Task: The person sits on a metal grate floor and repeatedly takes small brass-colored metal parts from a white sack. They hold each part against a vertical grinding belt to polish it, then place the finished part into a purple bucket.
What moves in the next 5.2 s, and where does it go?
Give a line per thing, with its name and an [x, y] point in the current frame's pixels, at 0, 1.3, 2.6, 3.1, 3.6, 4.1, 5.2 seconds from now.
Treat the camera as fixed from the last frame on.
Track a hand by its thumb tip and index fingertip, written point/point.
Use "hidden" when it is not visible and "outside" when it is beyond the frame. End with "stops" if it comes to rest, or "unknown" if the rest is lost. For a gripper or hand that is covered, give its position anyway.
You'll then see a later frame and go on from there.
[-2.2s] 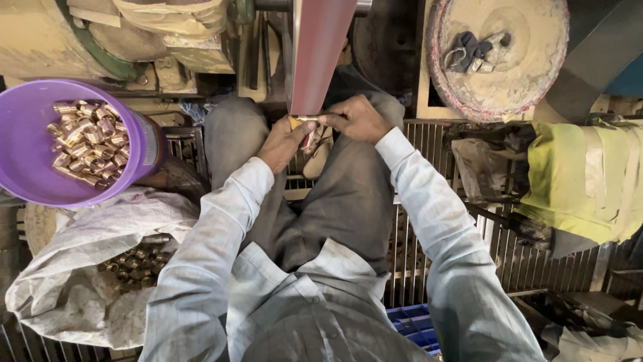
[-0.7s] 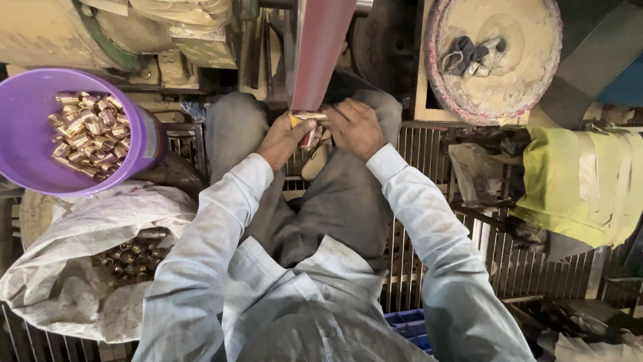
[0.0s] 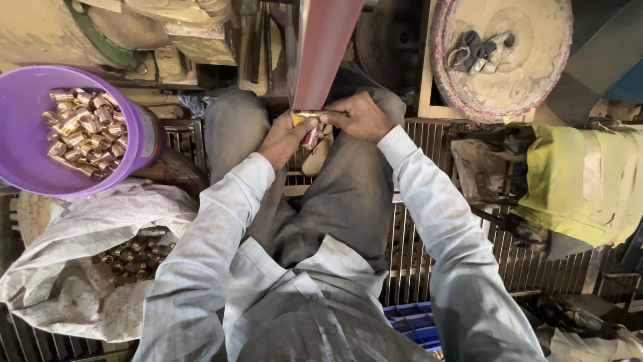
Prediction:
tapered brass holder rod: [323, 114] [318, 228] [285, 233] [283, 232] [293, 231] [296, 235] [305, 229]
yellow and red padded support tool: [306, 129] [290, 220] hidden hidden hidden hidden hidden
small brass fitting: [304, 114] [293, 217] hidden hidden hidden hidden hidden
left hand: [315, 120]/[320, 117] [277, 213]/[295, 194] [5, 150]/outside [6, 143]/outside [149, 247]/[159, 242] [150, 209]/[125, 201] [161, 234]/[150, 234]
right hand: [325, 118]/[321, 109] [315, 239]/[316, 221] [294, 246]/[298, 241] [291, 242]/[296, 237] [300, 244]/[296, 243] [295, 248]/[304, 240] [299, 241]/[316, 239]

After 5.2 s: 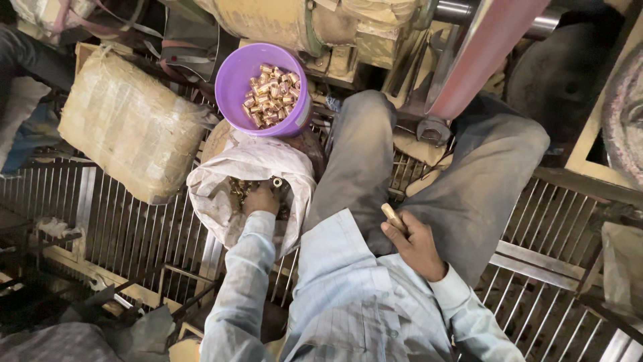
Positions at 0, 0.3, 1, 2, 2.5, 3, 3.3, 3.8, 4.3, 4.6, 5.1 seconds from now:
tapered brass holder rod: [394, 217] [394, 217] [369, 228] [418, 243] [416, 249] [426, 251] [420, 247] [414, 233] [424, 238] [427, 233] [446, 234]
yellow and red padded support tool: hidden hidden [341, 236] [367, 233] [380, 239] [370, 220] [371, 203] [401, 222] [403, 221] [406, 217] [411, 211]
small brass fitting: hidden hidden [339, 218] [387, 218] [398, 237] [408, 232] [403, 233] [402, 224] [407, 224] [410, 218] [423, 216]
left hand: [277, 189]/[270, 187] [279, 190]/[270, 184] [350, 225]/[350, 217] [385, 232]/[394, 211] [393, 246]/[401, 228] [386, 225]/[387, 196] [370, 191]/[367, 184] [398, 208]/[398, 213] [400, 208]/[400, 210] [405, 200]/[408, 202] [407, 217]/[420, 201]
right hand: [385, 225]/[400, 231] [384, 224]/[396, 227] [365, 232]/[357, 211] [408, 243]/[416, 226] [421, 263]/[429, 243] [413, 249]/[425, 238] [413, 250]/[426, 240] [415, 241]/[421, 226] [412, 240]/[416, 225] [414, 235]/[414, 221] [436, 239]/[448, 224]

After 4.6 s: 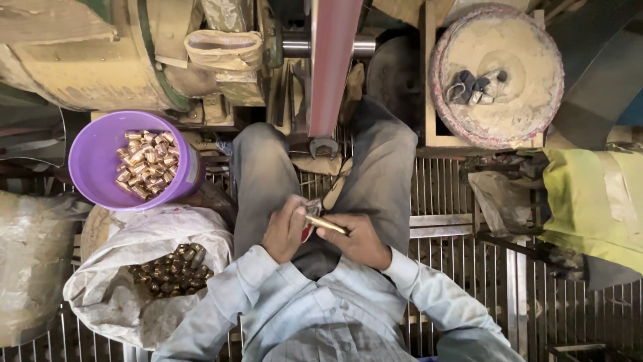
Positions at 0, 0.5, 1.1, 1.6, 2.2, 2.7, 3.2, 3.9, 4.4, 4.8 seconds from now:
tapered brass holder rod: [331, 225] [343, 221] [342, 198] [334, 145] [335, 137] [336, 135] [340, 134] [337, 138] [345, 148] [338, 139]
yellow and red padded support tool: [308, 219] [309, 213] [316, 202] [315, 156] [318, 148] [319, 147] [320, 148] [318, 151] [321, 157] [317, 150]
small brass fitting: [311, 218] [320, 213] [320, 194] [318, 146] [319, 136] [320, 135] [321, 134] [320, 138] [324, 147] [319, 138]
left hand: [300, 206]/[306, 204] [308, 220]/[314, 201] [317, 202]/[320, 189] [319, 152]/[323, 153] [322, 139]/[328, 147] [322, 139]/[329, 144] [324, 139]/[331, 146] [323, 143]/[329, 145] [326, 155]/[328, 145] [322, 146]/[327, 145]
right hand: [320, 232]/[317, 219] [337, 229]/[341, 211] [338, 204]/[341, 190] [336, 150]/[334, 139] [335, 142]/[337, 134] [334, 139]/[334, 132] [334, 141]/[334, 134] [334, 143]/[332, 135] [339, 158]/[339, 156] [337, 144]/[338, 134]

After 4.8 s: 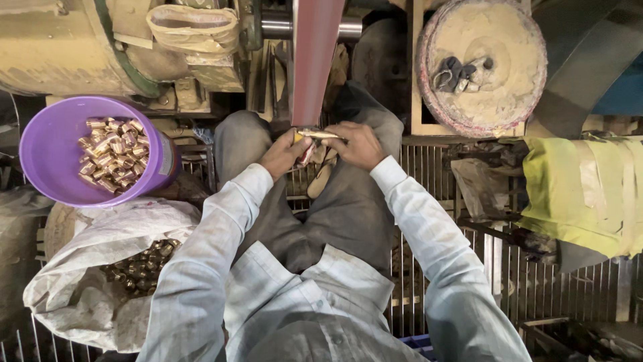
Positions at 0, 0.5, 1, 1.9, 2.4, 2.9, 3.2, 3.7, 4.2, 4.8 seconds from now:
tapered brass holder rod: [327, 135] [328, 132] [324, 132] [321, 131] [320, 133] [327, 132] [333, 159] [324, 148] [321, 132] [316, 132]
yellow and red padded support tool: [303, 145] [303, 145] [304, 145] [303, 146] [303, 146] [302, 146] [305, 163] [303, 154] [303, 145] [301, 145]
small brass fitting: [306, 133] [305, 132] [307, 132] [303, 131] [305, 133] [304, 132] [308, 156] [305, 146] [303, 132] [302, 133]
left hand: [308, 141]/[314, 139] [309, 136]/[314, 140] [309, 136]/[314, 140] [308, 138]/[313, 137] [307, 139]/[312, 137] [307, 140]/[314, 136] [309, 167]/[309, 146] [311, 155]/[314, 142] [310, 139]/[317, 145] [309, 138]/[316, 138]
right hand: [326, 140]/[327, 129] [324, 138]/[323, 129] [323, 136]/[323, 127] [322, 136]/[324, 126] [321, 134]/[321, 127] [322, 125]/[324, 140] [328, 168]/[326, 157] [330, 154]/[328, 141] [327, 138]/[324, 124] [318, 133]/[323, 131]

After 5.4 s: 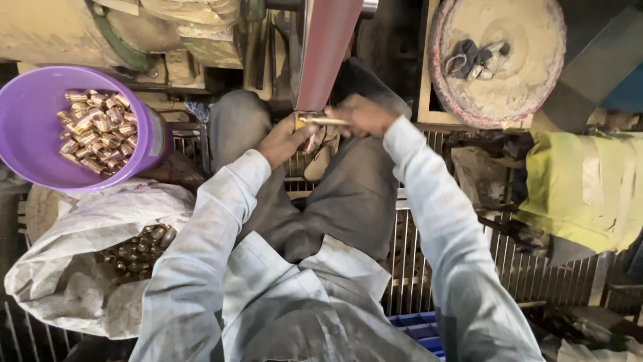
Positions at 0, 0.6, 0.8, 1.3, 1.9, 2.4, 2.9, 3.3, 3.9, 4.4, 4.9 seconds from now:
tapered brass holder rod: [332, 121] [323, 116] [322, 115] [318, 115] [321, 146] [316, 224] [284, 242] [279, 239] [296, 234] [304, 227] [301, 229]
yellow and red padded support tool: [306, 132] [306, 129] [303, 129] [303, 128] [303, 148] [283, 215] [254, 237] [191, 211] hidden hidden hidden
small brass fitting: [307, 119] [305, 114] [304, 114] [303, 115] [304, 141] [288, 219] [270, 238] hidden hidden hidden hidden
left hand: [314, 128]/[318, 124] [312, 124]/[320, 122] [311, 122]/[320, 121] [312, 121]/[321, 122] [310, 151]/[313, 130] [295, 239]/[293, 205] [278, 239]/[277, 231] [166, 196]/[193, 204] outside [167, 249]/[153, 247] [146, 233]/[131, 221]
right hand: [328, 113]/[333, 130] [329, 121]/[329, 108] [332, 122]/[328, 108] [322, 117]/[320, 109] [330, 140]/[338, 160] [313, 235]/[317, 220] [284, 251]/[285, 259] [282, 250]/[294, 242] [301, 245]/[306, 243] [308, 236]/[310, 240] [305, 239]/[307, 240]

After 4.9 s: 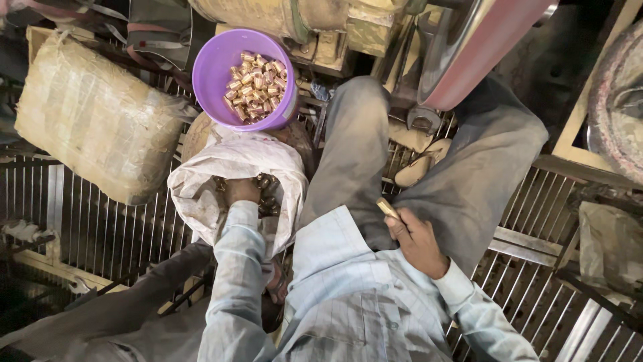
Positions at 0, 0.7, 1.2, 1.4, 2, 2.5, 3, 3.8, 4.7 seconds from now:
tapered brass holder rod: [389, 210] [365, 217] [384, 218] [396, 219] [403, 211] [407, 213] [405, 204] [437, 187] [444, 117]
yellow and red padded support tool: hidden [289, 214] [339, 208] [345, 206] [366, 187] [395, 197] [388, 198] [404, 176] [422, 124]
small brass fitting: hidden [312, 204] [366, 208] [374, 207] [384, 200] [393, 206] [395, 193] [411, 174] [426, 111]
left hand: [254, 178]/[247, 165] [304, 208]/[312, 202] [359, 210]/[366, 202] [365, 208]/[370, 198] [366, 173]/[367, 159] [391, 190]/[396, 190] [383, 171]/[395, 185] [408, 186]/[416, 168] [431, 119]/[440, 124]
right hand: [390, 219]/[391, 222] [367, 230]/[374, 212] [383, 232]/[392, 213] [387, 225]/[388, 213] [397, 222]/[408, 206] [395, 221]/[399, 208] [413, 207]/[403, 219] [429, 196]/[432, 183] [448, 123]/[452, 113]

